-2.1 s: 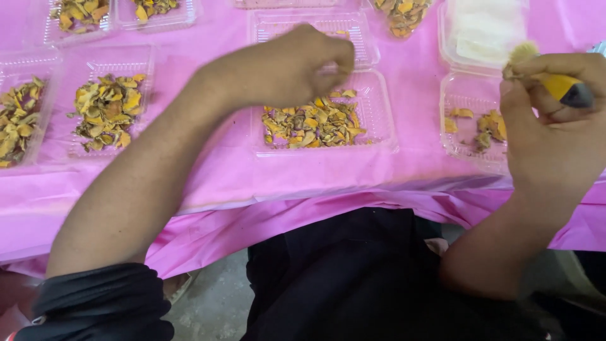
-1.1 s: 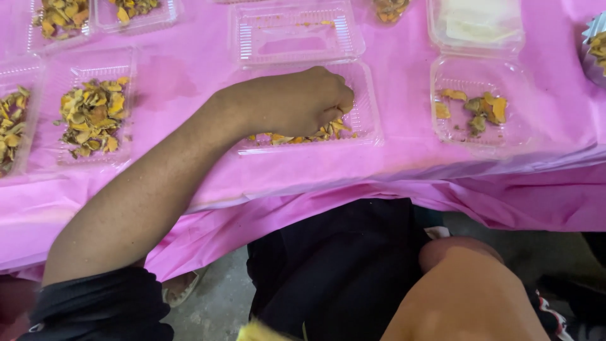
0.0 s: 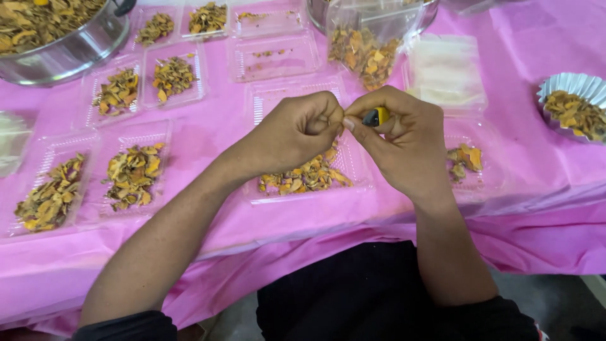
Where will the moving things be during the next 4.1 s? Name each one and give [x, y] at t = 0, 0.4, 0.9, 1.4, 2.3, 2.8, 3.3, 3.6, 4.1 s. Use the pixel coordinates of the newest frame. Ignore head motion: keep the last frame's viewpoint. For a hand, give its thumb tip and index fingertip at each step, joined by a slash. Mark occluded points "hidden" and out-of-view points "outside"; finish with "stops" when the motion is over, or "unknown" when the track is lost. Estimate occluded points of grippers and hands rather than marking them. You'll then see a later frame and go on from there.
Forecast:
yellow-handled paintbrush: [377, 117] [403, 121] [371, 153] [380, 155] [373, 142] [368, 129] [357, 141] [382, 165] [379, 134]
dried turmeric slice: [343, 117] [324, 110] hidden hidden [345, 134] [337, 129] [333, 128] [333, 125] [331, 119]
left hand: [341, 128]/[329, 135] [320, 121]/[310, 126] [319, 119]/[307, 123] [322, 122]/[321, 125] [340, 143]/[342, 146] [334, 126]/[340, 130] [331, 140]/[335, 141] [321, 129]/[320, 129] [328, 130]/[324, 135]
right hand: [342, 118]/[346, 115] [410, 120]/[391, 119] [390, 158]/[362, 153] [408, 169]/[372, 160] [348, 134]/[350, 125] [340, 142]/[338, 134] [345, 144]/[335, 136] [380, 162]/[370, 155] [370, 133]/[355, 124]

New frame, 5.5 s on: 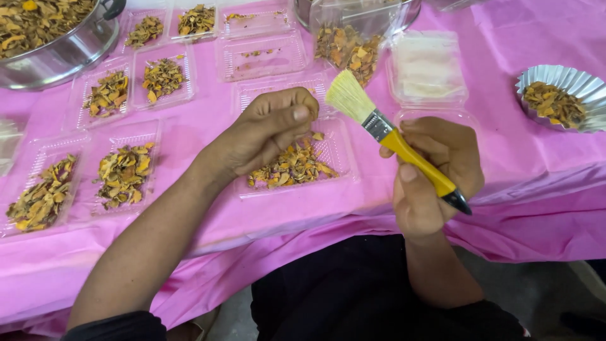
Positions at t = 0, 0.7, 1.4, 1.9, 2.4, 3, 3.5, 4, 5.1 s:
yellow-handled paintbrush: [396, 142] [362, 161] [352, 129] [357, 129] [369, 162] [358, 158] hidden hidden [328, 132]
dried turmeric slice: hidden hidden hidden [327, 134] [320, 123] [311, 111] [370, 121] hidden hidden
left hand: [308, 114]/[312, 118] [308, 102]/[312, 113] [327, 129]/[326, 137] [319, 148]/[315, 147] [312, 123]/[297, 128] [312, 101]/[295, 117] [356, 121]/[357, 124] [339, 124]/[338, 110] [302, 143]/[303, 148]
right hand: [407, 163]/[413, 134] [367, 177]/[358, 150] [323, 139]/[325, 127] [326, 136]/[328, 126] [375, 162]/[360, 157] [359, 165]/[349, 153] unknown

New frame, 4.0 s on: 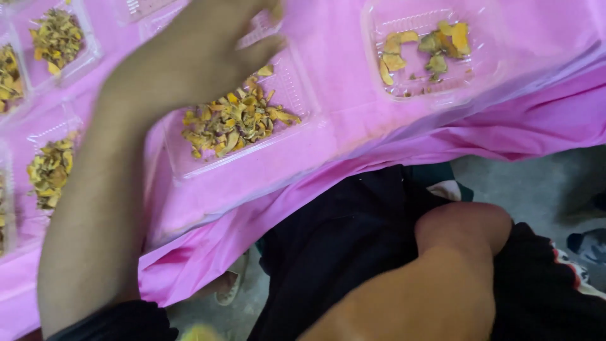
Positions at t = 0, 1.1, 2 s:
yellow-handled paintbrush: hidden [244, 68] [285, 76]
dried turmeric slice: hidden [218, 80] [209, 65]
left hand: [278, 45]/[271, 24] [222, 93]/[226, 100] [204, 91]/[189, 102]
right hand: [496, 185]/[458, 217] [221, 86]/[223, 79] [314, 78]/[306, 58]

